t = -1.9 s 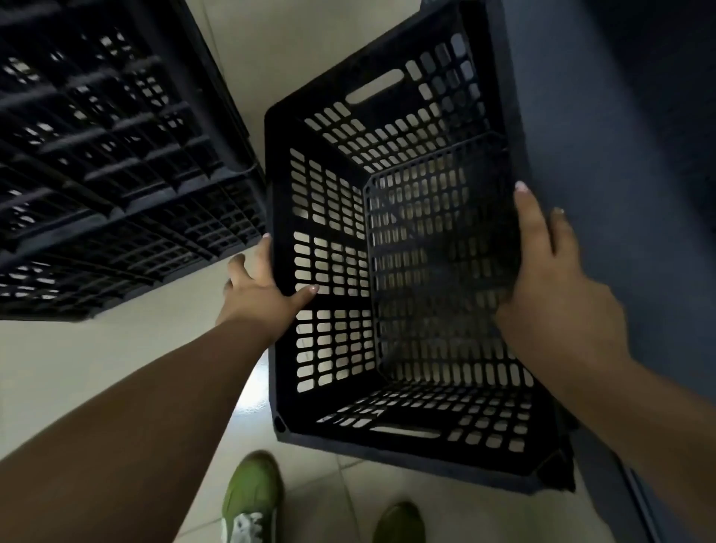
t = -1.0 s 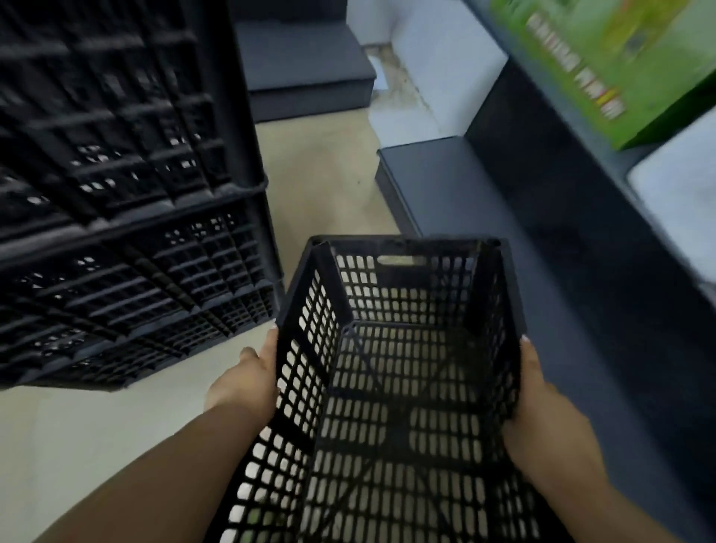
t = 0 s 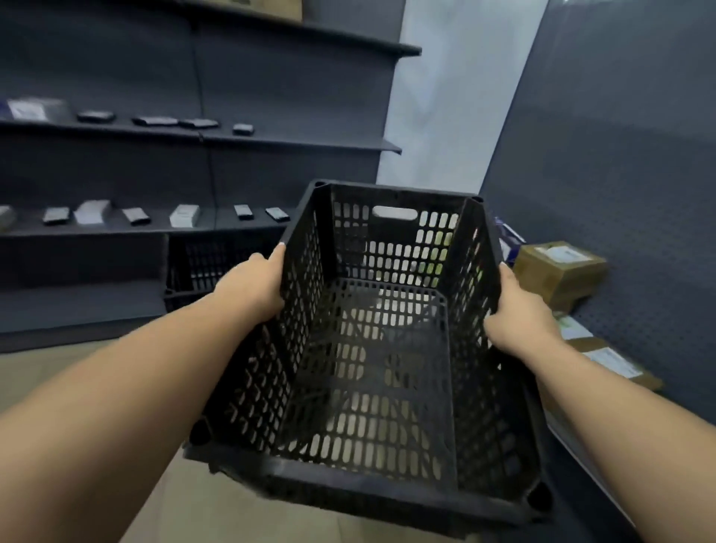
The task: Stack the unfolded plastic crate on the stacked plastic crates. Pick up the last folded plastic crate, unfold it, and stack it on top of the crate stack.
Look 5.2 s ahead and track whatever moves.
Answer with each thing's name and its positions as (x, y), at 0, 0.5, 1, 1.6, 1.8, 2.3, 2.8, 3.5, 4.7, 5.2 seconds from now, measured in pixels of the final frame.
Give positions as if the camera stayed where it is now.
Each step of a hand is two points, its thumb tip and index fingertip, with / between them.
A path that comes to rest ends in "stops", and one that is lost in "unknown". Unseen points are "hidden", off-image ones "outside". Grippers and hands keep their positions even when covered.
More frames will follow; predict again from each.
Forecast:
black plastic crate: (375, 353) (155, 251) (149, 213) (202, 200) (208, 200) (224, 198) (226, 198) (221, 204) (136, 159) (141, 161)
stack of black plastic crates: (201, 274) (201, 274) (201, 274) (201, 274) (201, 274) (201, 274) (201, 274) (201, 274) (135, 284) (141, 285)
left hand: (281, 295)/(282, 235) (24, 160)/(27, 106) (65, 137)/(75, 92) (187, 140)/(209, 117) (211, 146)/(235, 126) (234, 154)/(256, 143) (235, 155)/(259, 139) (237, 152)/(256, 138) (128, 143)/(157, 157) (122, 139)/(163, 158)
right hand: (486, 314)/(504, 259) (294, 185)/(315, 129) (251, 169)/(269, 131) (262, 175)/(284, 168) (256, 180)/(284, 172) (265, 179)/(292, 171) (265, 180)/(296, 166) (261, 186)/(293, 167) (129, 153)/(137, 172) (141, 162)/(144, 175)

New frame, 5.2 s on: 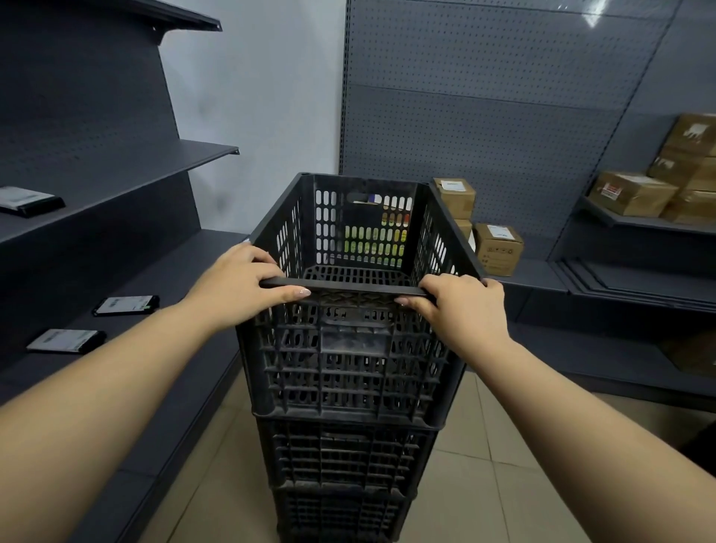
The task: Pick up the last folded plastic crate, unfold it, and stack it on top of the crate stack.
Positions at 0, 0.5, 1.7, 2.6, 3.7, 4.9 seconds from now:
black plastic crate: (358, 300) (401, 295) (351, 275) (337, 244) (431, 234) (462, 235)
stack of black plastic crates: (345, 481) (388, 475) (316, 394) (297, 358) (400, 360) (442, 362)
left hand: (308, 291)/(293, 286) (396, 305)/(368, 262) (327, 192)/(337, 187) (317, 212)/(328, 224) (410, 239)/(413, 210) (441, 243)/(435, 205)
right hand: (398, 294)/(429, 302) (464, 286)/(481, 282) (399, 225)/(398, 219) (330, 241)/(361, 261) (467, 234)/(492, 235) (493, 259)/(514, 224)

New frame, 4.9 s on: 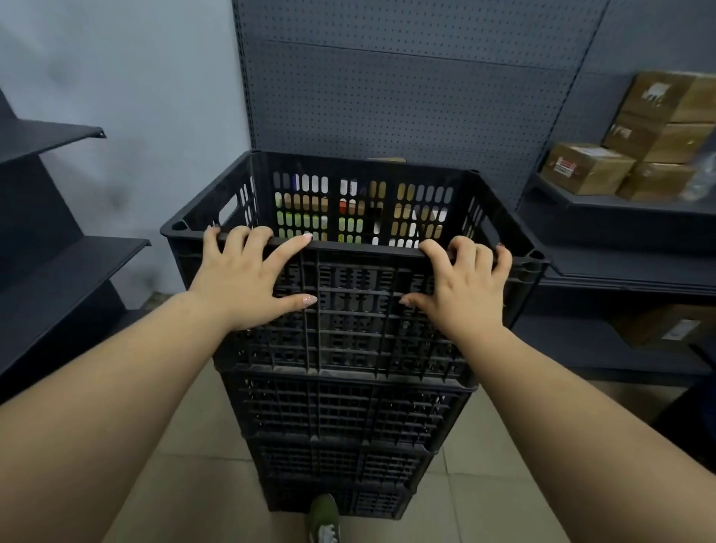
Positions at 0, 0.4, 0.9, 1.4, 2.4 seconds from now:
black plastic crate: (352, 269) (346, 237) (345, 192) (342, 185) (321, 182)
stack of black plastic crates: (345, 446) (345, 383) (344, 290) (341, 280) (302, 295)
left hand: (313, 291)/(304, 224) (316, 254)/(307, 197) (326, 211)/(318, 165) (315, 202)/(310, 157) (307, 161)/(306, 136)
right hand: (405, 298)/(431, 246) (391, 259)/(413, 216) (387, 214)/(405, 180) (374, 206)/(391, 173) (362, 192)/(380, 162)

